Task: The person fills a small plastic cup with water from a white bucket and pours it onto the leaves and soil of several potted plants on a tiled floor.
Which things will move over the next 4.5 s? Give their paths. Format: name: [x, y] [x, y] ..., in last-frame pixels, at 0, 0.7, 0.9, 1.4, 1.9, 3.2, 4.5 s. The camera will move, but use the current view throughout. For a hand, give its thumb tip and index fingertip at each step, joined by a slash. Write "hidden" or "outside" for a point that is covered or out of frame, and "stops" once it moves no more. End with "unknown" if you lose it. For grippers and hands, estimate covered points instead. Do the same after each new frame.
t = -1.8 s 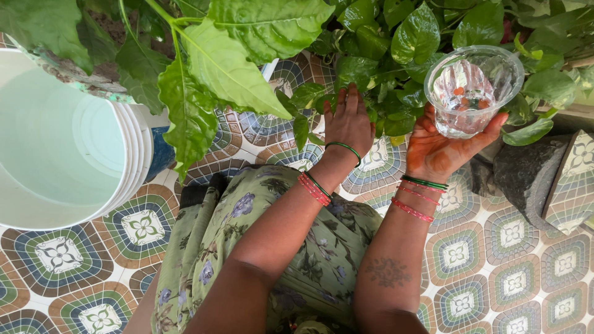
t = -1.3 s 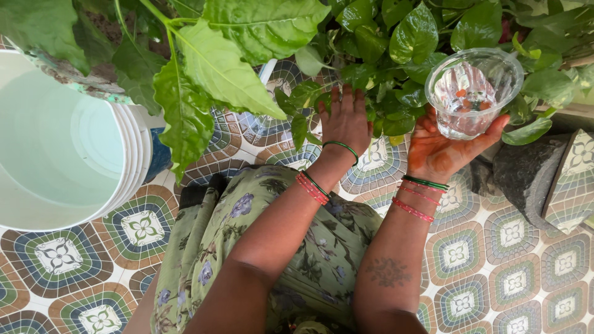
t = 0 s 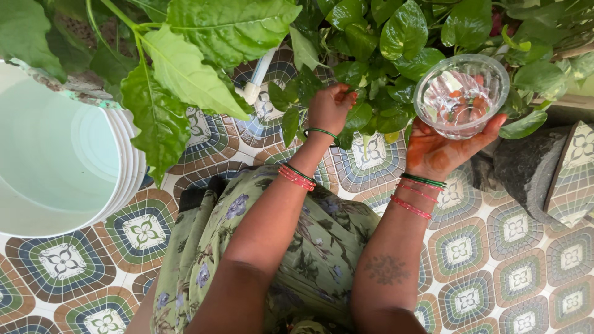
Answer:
clear plastic cup: [462, 96] [451, 96] [451, 96] [450, 96] [447, 94] [444, 95] [437, 98]
right hand: [504, 121]/[476, 88] [500, 122]/[477, 78] [502, 121]/[476, 77] [502, 119]/[476, 76] [500, 120]/[475, 76] [497, 122]/[473, 78] [493, 119]/[471, 72]

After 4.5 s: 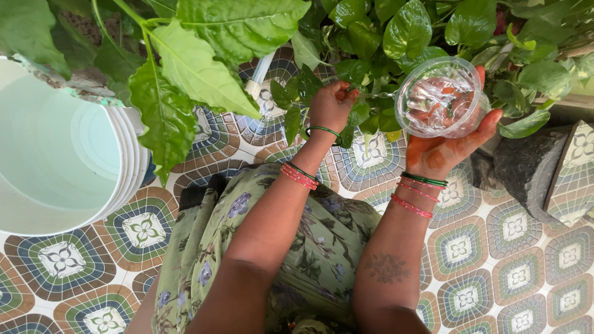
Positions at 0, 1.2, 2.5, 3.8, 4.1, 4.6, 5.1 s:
clear plastic cup: [443, 98] [442, 106] [431, 97] stops
left hand: [356, 93]/[350, 88] [349, 94]/[343, 84] [340, 91]/[337, 85] [325, 92]/[329, 84] stops
right hand: [499, 120]/[477, 72] [503, 119]/[484, 71] [493, 114]/[478, 67] [492, 113]/[481, 71] [493, 112]/[483, 70] [493, 113]/[484, 72] [492, 116]/[493, 74]

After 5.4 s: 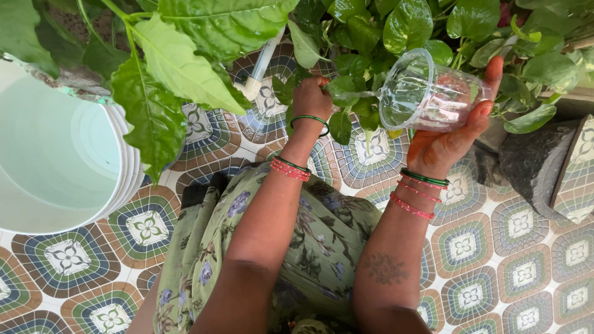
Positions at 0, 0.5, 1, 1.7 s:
clear plastic cup: [434, 94] [434, 94] [428, 93] [417, 93]
right hand: [490, 112]/[498, 68] [491, 112]/[498, 70] [478, 107]/[492, 66] [446, 100]/[473, 61]

